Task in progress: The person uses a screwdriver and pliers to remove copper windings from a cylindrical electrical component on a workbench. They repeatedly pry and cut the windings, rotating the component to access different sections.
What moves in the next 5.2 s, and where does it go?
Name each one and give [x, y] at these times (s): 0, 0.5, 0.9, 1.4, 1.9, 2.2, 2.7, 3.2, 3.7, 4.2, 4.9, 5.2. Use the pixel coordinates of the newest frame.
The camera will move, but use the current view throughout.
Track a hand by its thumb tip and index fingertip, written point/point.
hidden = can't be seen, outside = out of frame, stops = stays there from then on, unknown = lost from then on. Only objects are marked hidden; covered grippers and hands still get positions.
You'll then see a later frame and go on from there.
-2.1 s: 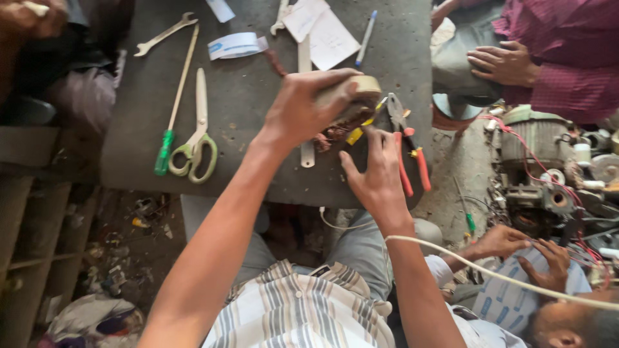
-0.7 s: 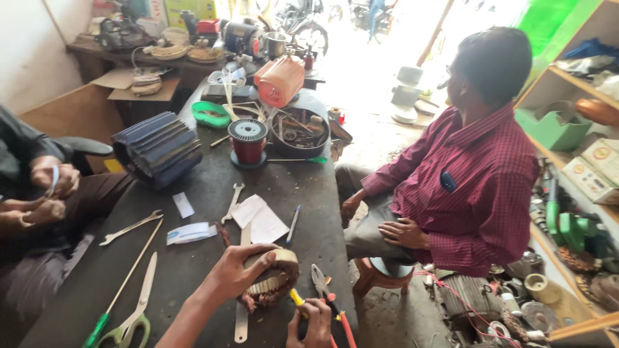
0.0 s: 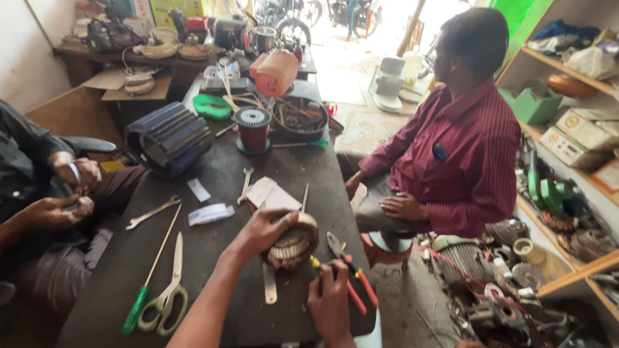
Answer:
motor stator with copper windings: [293, 242] [294, 242] [299, 248] [299, 255] [294, 248] [292, 247] [289, 250] [299, 249] [289, 259] [294, 250] [289, 226] [291, 227]
small yellow screwdriver: [316, 264] [320, 280] [321, 296] [314, 290] [310, 290] [312, 289] [311, 293] [326, 289] [325, 278] [340, 276] [331, 269] [335, 266]
left hand: [294, 217]/[296, 213] [297, 219]/[298, 214] [305, 230]/[306, 225] [300, 288]/[268, 240] [284, 280]/[256, 229] [287, 290]/[262, 265] [300, 305]/[282, 273] [285, 257]/[292, 222] [307, 235]/[301, 220] [308, 216]/[285, 224] [298, 235]/[293, 206] [294, 236]/[301, 203]
right hand: [319, 279]/[322, 265] [328, 287]/[329, 277] [314, 293]/[321, 283] [313, 292]/[317, 282] [305, 288]/[310, 279] [306, 287]/[312, 278] [307, 293]/[312, 285] [322, 293]/[328, 290] [324, 286]/[328, 282] [340, 285]/[336, 280] [336, 277]/[333, 271] [339, 275]/[335, 270]

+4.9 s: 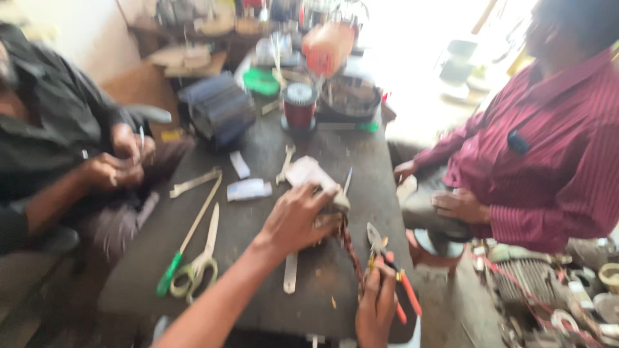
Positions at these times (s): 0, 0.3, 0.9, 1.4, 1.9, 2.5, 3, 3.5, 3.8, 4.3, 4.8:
motor stator with copper windings: [331, 211] [332, 213] [323, 224] [326, 227] stops
small yellow screwdriver: [371, 263] [375, 260] [342, 296] [329, 261] [340, 272] [369, 294] [359, 309] [373, 328] outside [349, 291] [385, 286]
left hand: [339, 222]/[337, 190] [334, 222]/[345, 187] [319, 239]/[309, 200] [317, 247]/[304, 210] [319, 250]/[305, 211] [320, 248]/[303, 213] [322, 249]/[304, 213] [322, 249]/[305, 213] [323, 249]/[306, 211] [322, 247]/[305, 210] [327, 294]/[335, 267]
right hand: [376, 272]/[373, 266] [379, 270]/[375, 265] [334, 293]/[340, 288] [324, 254]/[330, 244] [331, 263]/[337, 255] [357, 283]/[355, 276] [358, 304]/[348, 287] [365, 312]/[367, 294] [371, 321]/[373, 310] [348, 279]/[348, 260] [362, 299]/[355, 258]

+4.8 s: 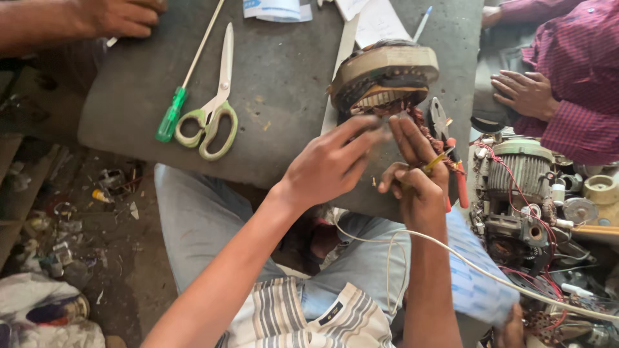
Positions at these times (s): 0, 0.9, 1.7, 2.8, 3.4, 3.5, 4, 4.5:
small yellow screwdriver: [433, 162] [409, 181] [408, 219] [401, 183] [426, 211] [415, 223] [435, 173] [403, 213]
left hand: [363, 159]/[386, 131] [386, 139]/[404, 126] [383, 140]/[403, 128] [386, 140]/[402, 127] stops
right hand: [401, 171]/[404, 124] [402, 151]/[407, 155] [404, 183]/[415, 170] [394, 155]/[406, 157] [423, 180]/[425, 174] [412, 183]/[429, 173] [408, 151]/[403, 150] [393, 178]/[412, 170]

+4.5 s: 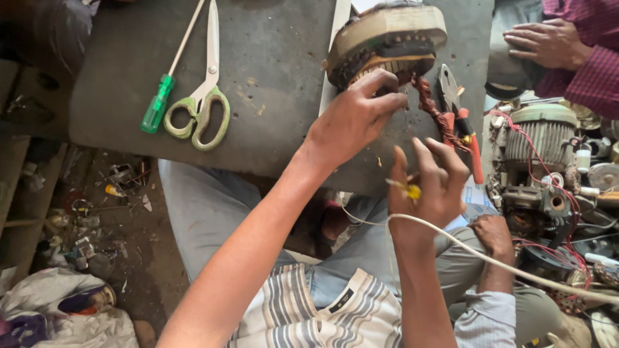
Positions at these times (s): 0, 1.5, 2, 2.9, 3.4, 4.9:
small yellow screwdriver: [410, 190] [407, 121] [385, 126] [382, 117] [388, 109] [413, 150]
left hand: [393, 114]/[406, 100] [357, 92]/[358, 11] [360, 93]/[354, 20] [360, 93]/[354, 22] [359, 93]/[354, 20] [363, 86]/[356, 17]
right hand: [399, 155]/[419, 145] [399, 118]/[412, 90] [376, 119]/[387, 98] [377, 110]/[385, 90] [383, 107]/[394, 84] [403, 122]/[405, 114]

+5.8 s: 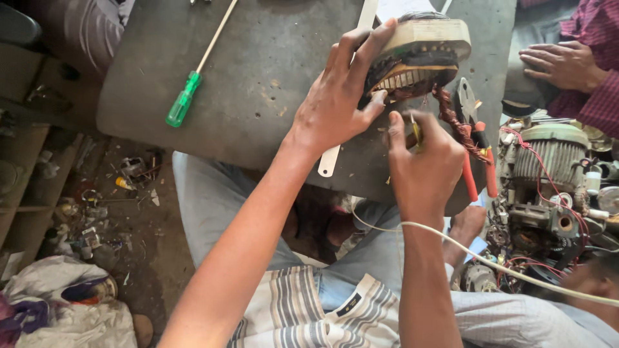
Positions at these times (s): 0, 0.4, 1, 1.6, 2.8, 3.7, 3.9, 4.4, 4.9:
motor stator with copper windings: [416, 58] [417, 57] [417, 57] [417, 60] [420, 60] [413, 57] [409, 56] [407, 59] [388, 61]
small yellow screwdriver: [416, 132] [427, 161] [437, 145] [406, 149] [416, 145] [405, 142] [407, 128] [423, 163] [400, 171]
left hand: [381, 103]/[388, 21] [382, 102]/[384, 27] [381, 101]/[388, 22] [381, 99]/[381, 31] [379, 97]/[383, 28] [376, 90]/[377, 16] [373, 86]/[373, 15] [371, 85]/[370, 20] [361, 89]/[348, 27]
right hand: [398, 117]/[412, 113] [420, 138]/[443, 133] [442, 148]/[432, 124] [388, 135]/[404, 122] [416, 131]/[418, 121] [393, 125]/[428, 96] [408, 119]/[415, 99] [421, 157]/[426, 131] [394, 150]/[411, 137]

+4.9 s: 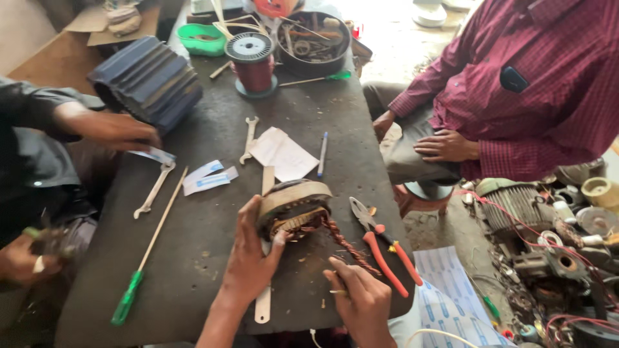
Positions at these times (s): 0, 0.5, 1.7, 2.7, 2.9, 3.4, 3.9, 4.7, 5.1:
small yellow screwdriver: [338, 292] [344, 293] [324, 254] [315, 251] [313, 232] [330, 234] [324, 243] [357, 261] [366, 301]
left hand: [282, 234]/[255, 197] [281, 234]/[256, 197] [292, 236]/[267, 193] [292, 236]/[267, 193] [291, 234]/[267, 192] [292, 235]/[266, 192] [291, 232]/[262, 194] [290, 233]/[266, 191] [292, 232]/[268, 191]
right hand: [327, 273]/[334, 259] [341, 271]/[342, 262] [316, 251]/[319, 236] [309, 251]/[317, 225] [309, 233]/[314, 215] [321, 227]/[325, 223] [318, 238]/[319, 227] [350, 254]/[352, 246] [348, 287]/[356, 281]

